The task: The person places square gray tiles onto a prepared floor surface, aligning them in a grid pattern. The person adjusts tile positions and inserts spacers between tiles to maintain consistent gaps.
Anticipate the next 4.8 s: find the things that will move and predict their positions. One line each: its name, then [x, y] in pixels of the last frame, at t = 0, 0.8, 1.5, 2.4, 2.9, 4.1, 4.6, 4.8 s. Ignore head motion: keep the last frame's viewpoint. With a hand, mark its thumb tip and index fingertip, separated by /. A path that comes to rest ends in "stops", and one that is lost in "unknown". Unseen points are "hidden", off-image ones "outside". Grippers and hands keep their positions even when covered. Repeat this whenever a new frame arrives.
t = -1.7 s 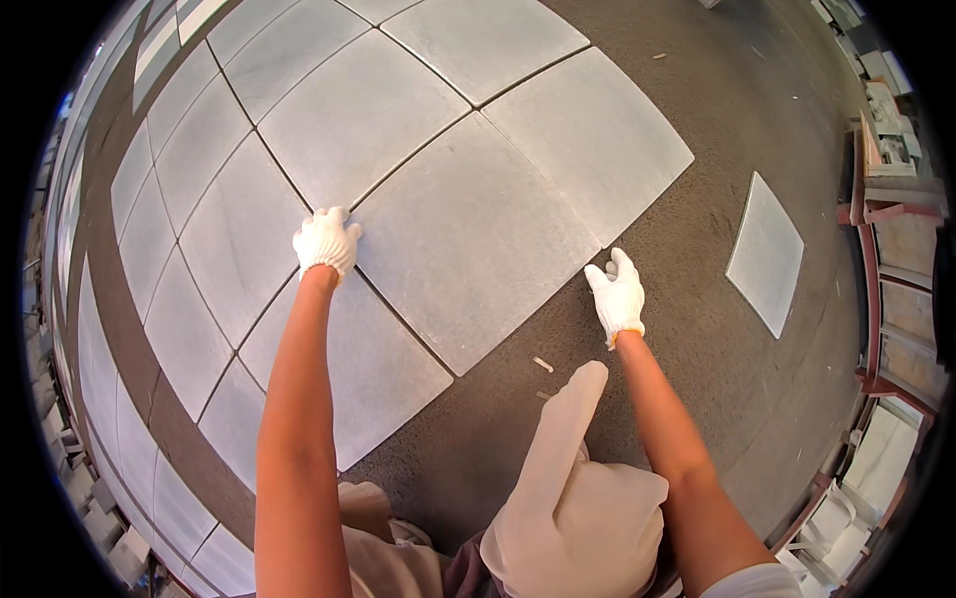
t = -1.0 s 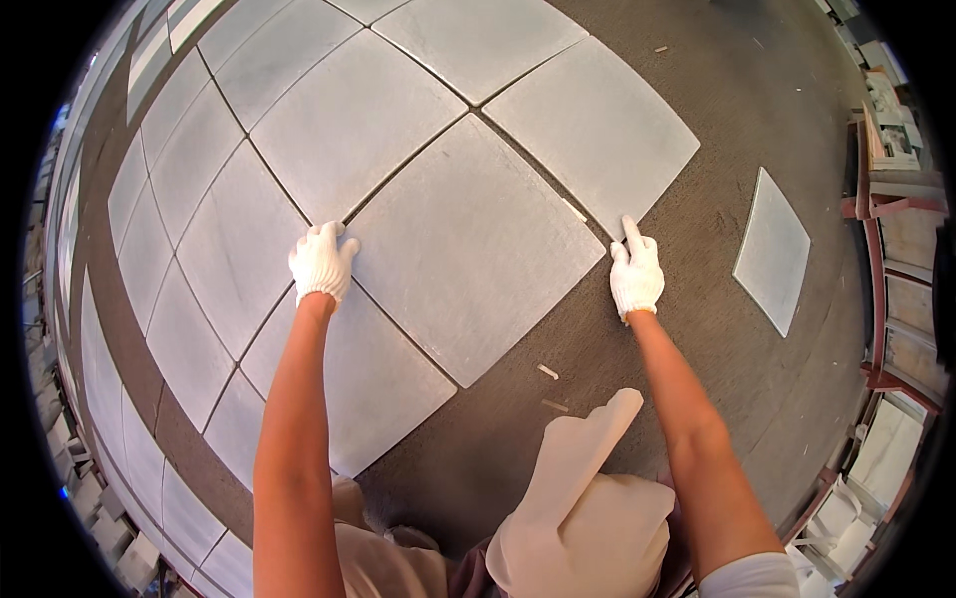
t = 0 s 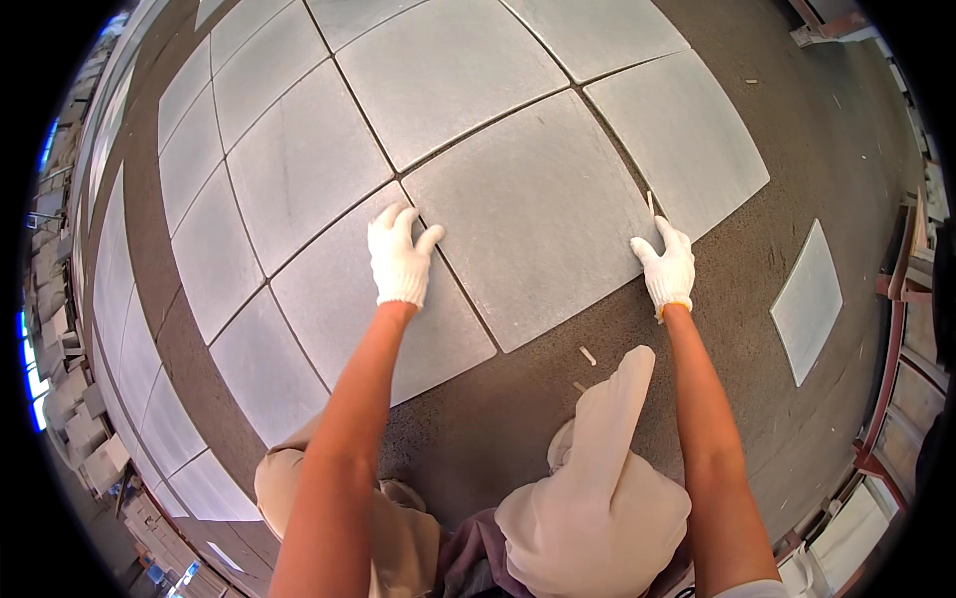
left hand: [438, 231]/[413, 212] [481, 295]/[444, 249] [486, 311]/[461, 251] [480, 309]/[453, 250] [481, 309]/[456, 250] [427, 210]/[401, 175] stops
right hand: [637, 244]/[661, 222] [635, 297]/[654, 238] [634, 283]/[659, 231] [629, 284]/[656, 237] [633, 284]/[658, 235] stops

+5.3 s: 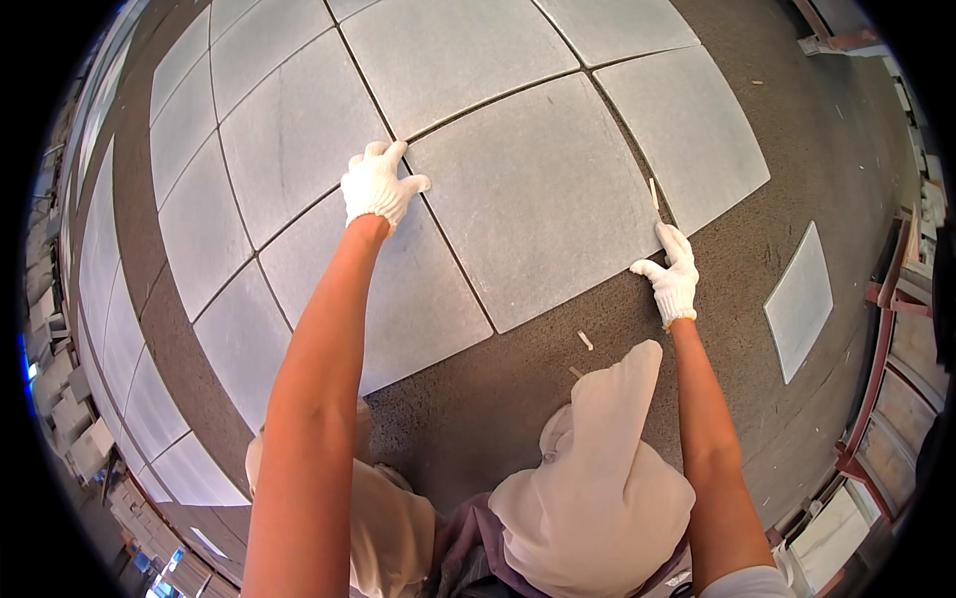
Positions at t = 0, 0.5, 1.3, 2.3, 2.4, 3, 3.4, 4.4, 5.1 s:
left hand: [426, 184]/[402, 149] [385, 205]/[378, 171] [357, 467]/[372, 463] [484, 254]/[459, 225] [483, 256]/[459, 226] [450, 238]/[436, 230] [574, 131]/[548, 112] [601, 98]/[578, 78] [566, 75]/[560, 71]
right hand: [632, 268]/[659, 227] [628, 267]/[654, 224] [561, 273]/[577, 217] [683, 374]/[679, 355] [705, 377]/[697, 361] [772, 229]/[736, 230] [745, 177]/[763, 165] [741, 178]/[757, 174] [741, 180]/[758, 174]

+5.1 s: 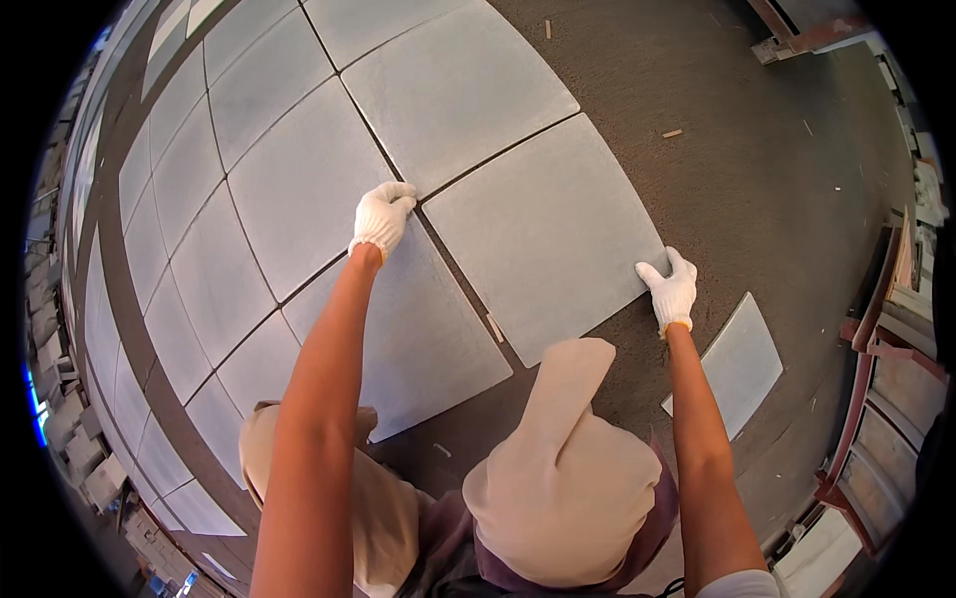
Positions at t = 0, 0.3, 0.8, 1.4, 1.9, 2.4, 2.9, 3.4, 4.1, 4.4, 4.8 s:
left hand: [412, 201]/[411, 192] [423, 211]/[421, 201] [430, 214]/[423, 201] [429, 212]/[424, 201] [428, 214]/[424, 200] [423, 214]/[420, 201] [340, 318]/[316, 318] [325, 335]/[310, 346] stops
right hand: [640, 268]/[670, 251] [640, 268]/[671, 251] [642, 268]/[672, 251] [642, 269]/[670, 253] [643, 269]/[668, 253] [642, 269]/[668, 253] [565, 248]/[584, 214] [445, 273]/[453, 237] [448, 280]/[459, 248] stops

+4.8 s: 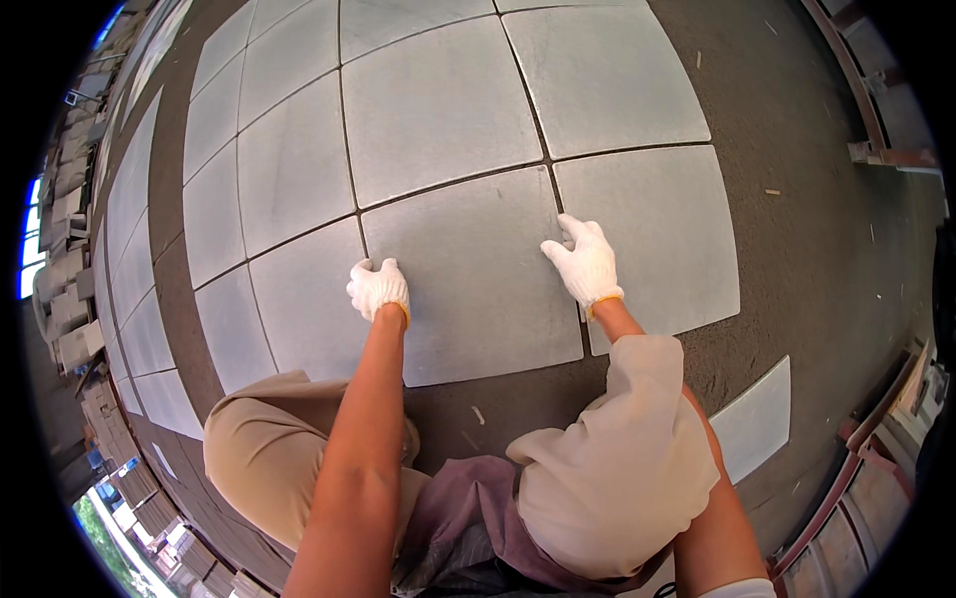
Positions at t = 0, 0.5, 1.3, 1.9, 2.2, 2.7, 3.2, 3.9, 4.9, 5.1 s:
left hand: [388, 264]/[366, 266] [388, 297]/[379, 303] [390, 295]/[379, 304] [475, 241]/[456, 220] [525, 206]/[511, 175] [529, 203]/[514, 172] [530, 203]/[515, 174] [571, 231]/[559, 197] [571, 227]/[559, 198] [555, 192]/[546, 174]
right hand: [551, 247]/[564, 220] [568, 281]/[574, 259] [569, 281]/[574, 259] [570, 282]/[574, 261] [564, 283]/[571, 260] [566, 278]/[572, 260] [566, 279]/[572, 264] [725, 298]/[741, 295] [725, 301]/[741, 297] [707, 278]/[726, 270]

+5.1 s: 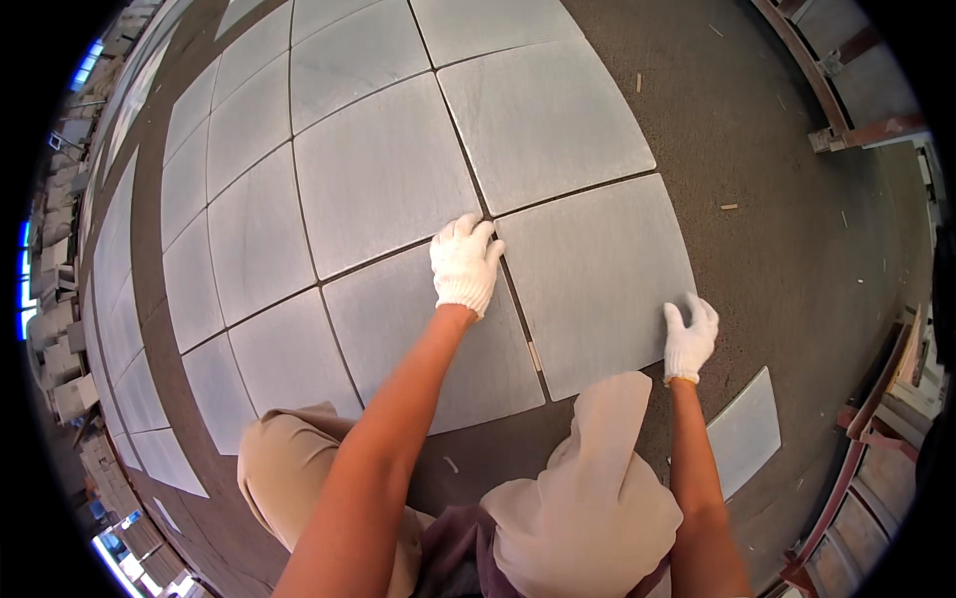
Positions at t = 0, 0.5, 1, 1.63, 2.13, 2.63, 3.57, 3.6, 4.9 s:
left hand: [500, 248]/[490, 231] [488, 224]/[481, 219] [483, 225]/[479, 217] [484, 221]/[481, 216] [481, 222]/[479, 216] [481, 241]/[477, 225] [530, 309]/[513, 282] [530, 308]/[514, 281] [501, 241]/[490, 223]
right hand: [667, 308]/[686, 296] [529, 217]/[532, 207] [525, 211]/[526, 208] [524, 211]/[521, 204] [524, 211]/[522, 206] [598, 247]/[605, 222] [693, 315]/[703, 308] stops

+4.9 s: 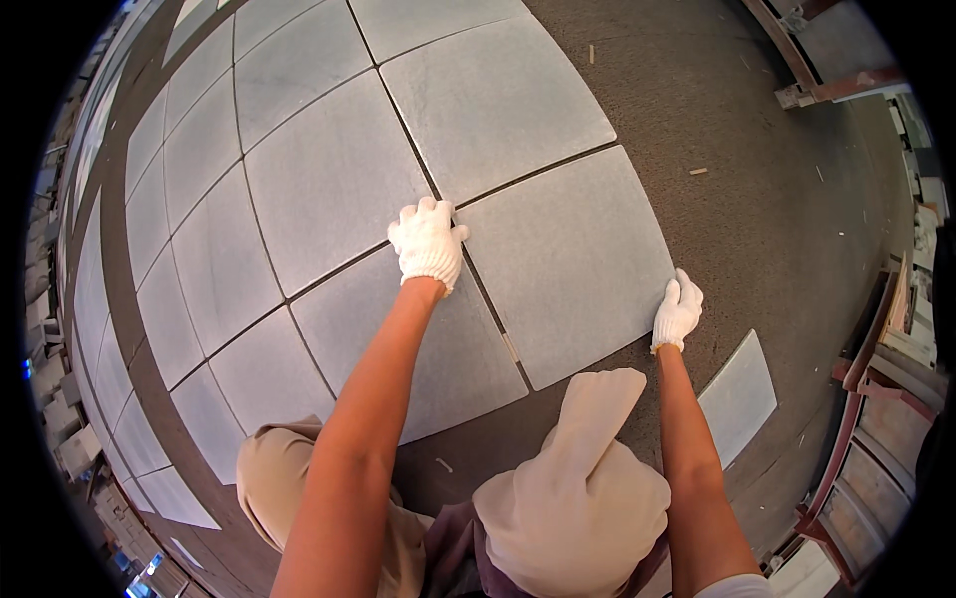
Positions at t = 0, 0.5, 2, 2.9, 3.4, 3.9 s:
square gray tile: [571, 263] [570, 262] [592, 255] [574, 265] stops
left hand: [462, 232]/[449, 215] [463, 233]/[450, 215] [494, 299]/[488, 284] [416, 428]/[420, 440] [401, 426]/[414, 441] [402, 428]/[414, 438]
right hand: [674, 284]/[679, 273] [675, 281]/[678, 271] [675, 282]/[690, 268] [510, 338]/[532, 329] [522, 379]/[543, 372] [527, 378]/[546, 369]

